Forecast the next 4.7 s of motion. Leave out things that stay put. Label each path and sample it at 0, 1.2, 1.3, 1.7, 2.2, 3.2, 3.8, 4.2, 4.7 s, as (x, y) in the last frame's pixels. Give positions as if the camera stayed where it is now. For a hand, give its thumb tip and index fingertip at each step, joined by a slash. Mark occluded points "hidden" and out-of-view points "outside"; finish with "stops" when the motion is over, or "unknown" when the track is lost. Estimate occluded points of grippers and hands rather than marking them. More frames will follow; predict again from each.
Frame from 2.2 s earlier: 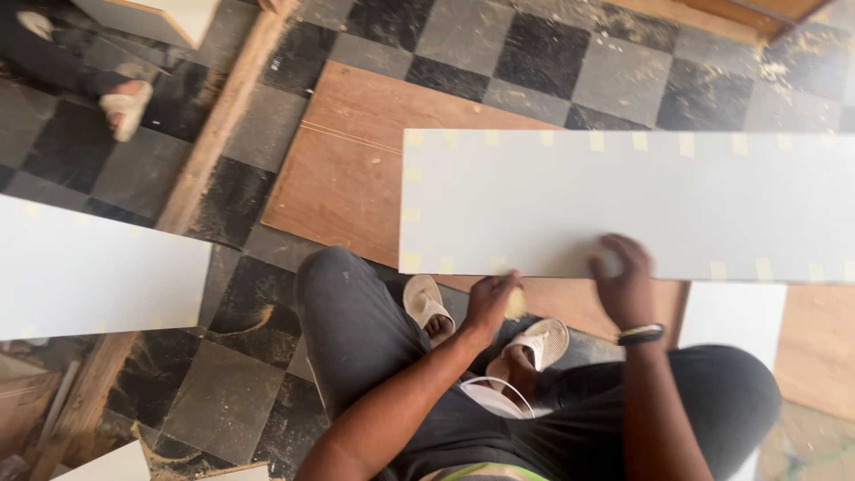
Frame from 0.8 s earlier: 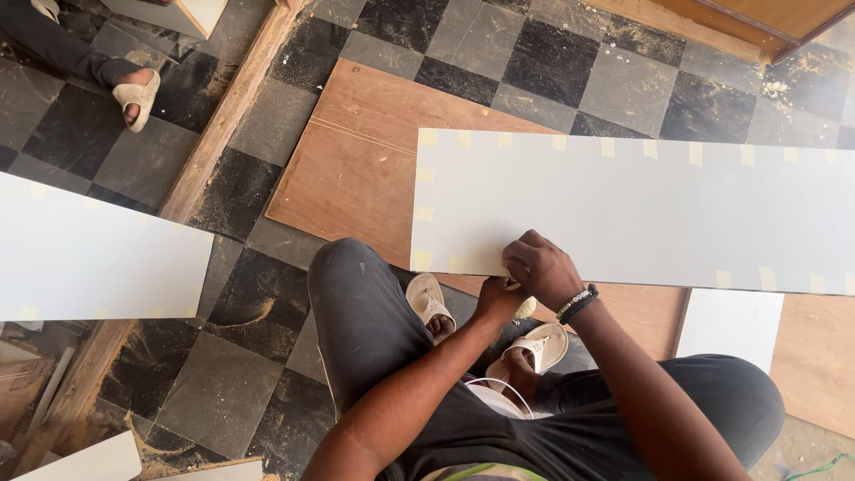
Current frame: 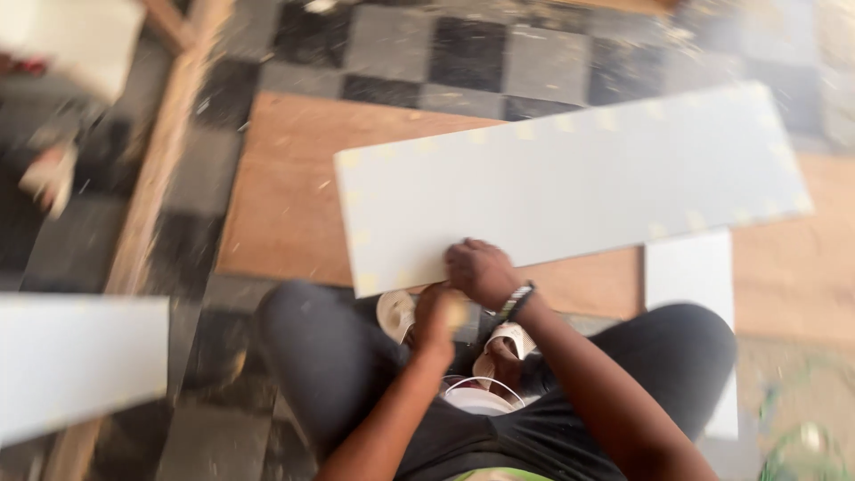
long white panel with tape tabs: (568, 187) (544, 199) (543, 196) (542, 198) (542, 195) (581, 191) (583, 195) (570, 190) (567, 205)
ball of crumpled masking tape: (456, 313) (438, 314) (439, 310) (439, 308) (456, 317) (475, 308) (503, 315) (489, 323) (360, 285)
left hand: (449, 294)/(453, 287) (422, 283)/(433, 281) (423, 282)/(438, 288) (423, 278)/(435, 289) (434, 279)/(462, 290) (458, 278)/(491, 292) (519, 343)/(504, 274) (517, 320)/(515, 293) (339, 251)/(358, 260)
right hand: (451, 271)/(453, 265) (459, 305)/(463, 307) (461, 311)/(464, 311) (451, 326)/(457, 293) (478, 344)/(486, 329) (468, 326)/(478, 285) (530, 297)/(495, 300) (502, 301)/(473, 314) (494, 277)/(472, 286)

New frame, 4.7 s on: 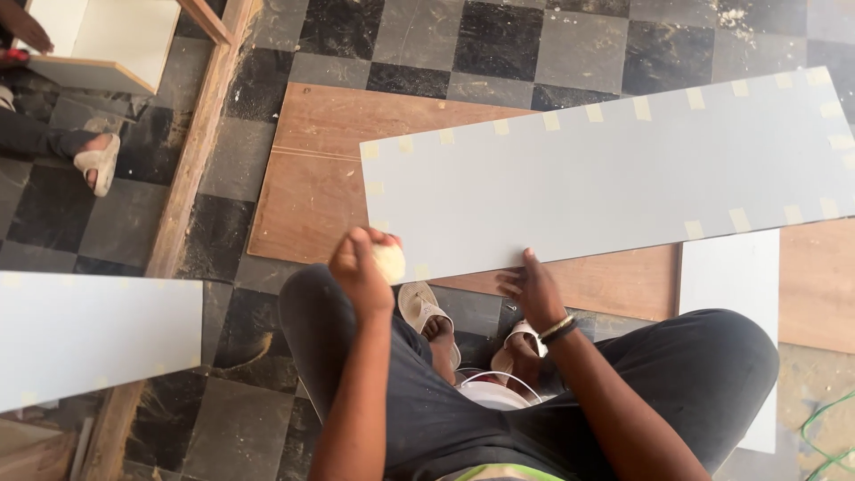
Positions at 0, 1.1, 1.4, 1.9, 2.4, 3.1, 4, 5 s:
long white panel with tape tabs: (611, 176) (659, 158) (665, 158) (665, 156) (663, 154) (664, 157) (670, 163) (677, 149)
ball of crumpled masking tape: (386, 262) hidden hidden hidden hidden hidden hidden (494, 287)
left hand: (364, 229)/(385, 237) (500, 287)/(478, 286) (498, 285)/(478, 283) (499, 283)/(479, 282) (499, 283)/(477, 282) (500, 285)/(478, 281) (491, 272)/(473, 273) (481, 244)/(505, 245)
right hand: (528, 253)/(507, 263) (540, 308)/(547, 276) (542, 305)/(540, 282) (534, 303)/(539, 279) (543, 299)/(542, 285) (548, 315)/(557, 315) (554, 312)/(550, 310) (512, 293)/(510, 281)

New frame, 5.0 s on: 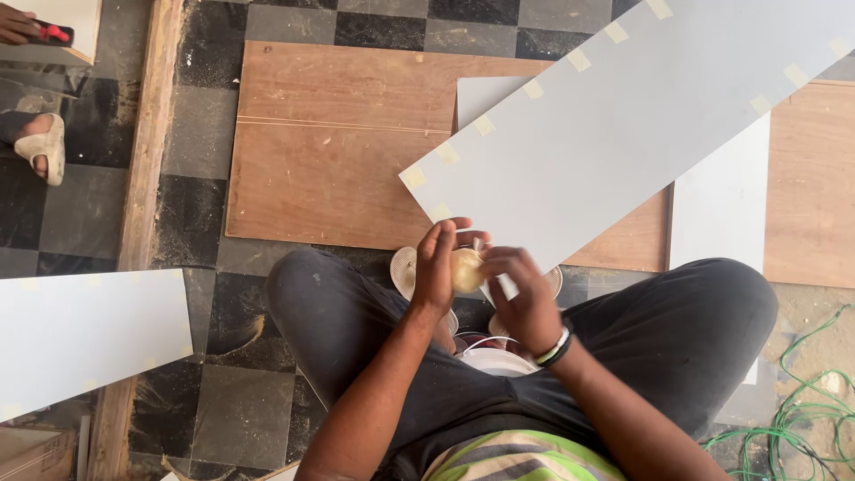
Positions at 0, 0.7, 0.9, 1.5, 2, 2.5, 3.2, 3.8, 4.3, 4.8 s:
long white panel with tape tabs: (648, 114) (636, 123) (636, 117) (629, 121) (629, 124) (627, 127) (629, 126) stops
ball of crumpled masking tape: (465, 270) (463, 249) (430, 238) (439, 246) (432, 246) (470, 258) (466, 255) (483, 277) stops
left hand: (448, 227)/(472, 223) (490, 257)/(472, 224) (455, 233)/(446, 221) (454, 237)/(455, 228) (453, 233)/(447, 229) (497, 256)/(481, 246) (495, 256)/(484, 249) (503, 291)/(500, 233) (493, 282)/(498, 269) (491, 273)/(499, 244)
right hand: (486, 278)/(484, 266) (498, 273)/(494, 258) (500, 308)/(500, 278) (502, 311)/(501, 296) (499, 292)/(506, 289) (494, 334)/(494, 327) (514, 318)/(513, 309) (502, 304)/(510, 263) (492, 324)/(498, 282) (497, 313)/(514, 258)

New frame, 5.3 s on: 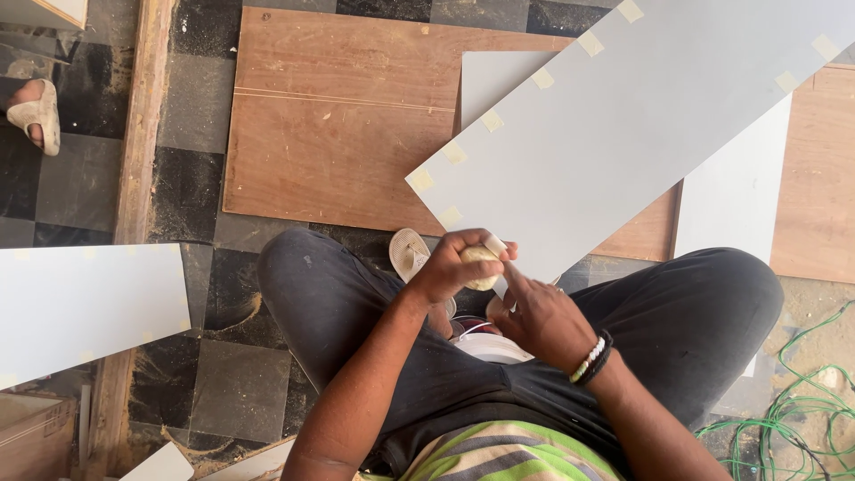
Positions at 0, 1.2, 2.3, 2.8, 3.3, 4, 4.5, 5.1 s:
long white panel with tape tabs: (665, 99) (649, 90) (645, 98) (647, 97) (648, 103) (651, 100) (642, 97) (623, 86)
ball of crumpled masking tape: (480, 266) (474, 226) (477, 230) (477, 229) (477, 227) (477, 229) (479, 233) (498, 261)
left hand: (496, 262)/(504, 254) (492, 229)/(489, 202) (499, 237)/(495, 210) (499, 236)/(494, 209) (500, 235)/(494, 208) (502, 238)/(493, 209) (493, 232)/(497, 212) (523, 287)/(518, 233)
right hand: (492, 320)/(501, 265) (518, 293)/(514, 279) (515, 294)/(516, 289) (513, 289)/(518, 287) (517, 299)/(524, 293) (528, 306)/(522, 295) (539, 298)/(535, 289) (629, 244)/(639, 238)

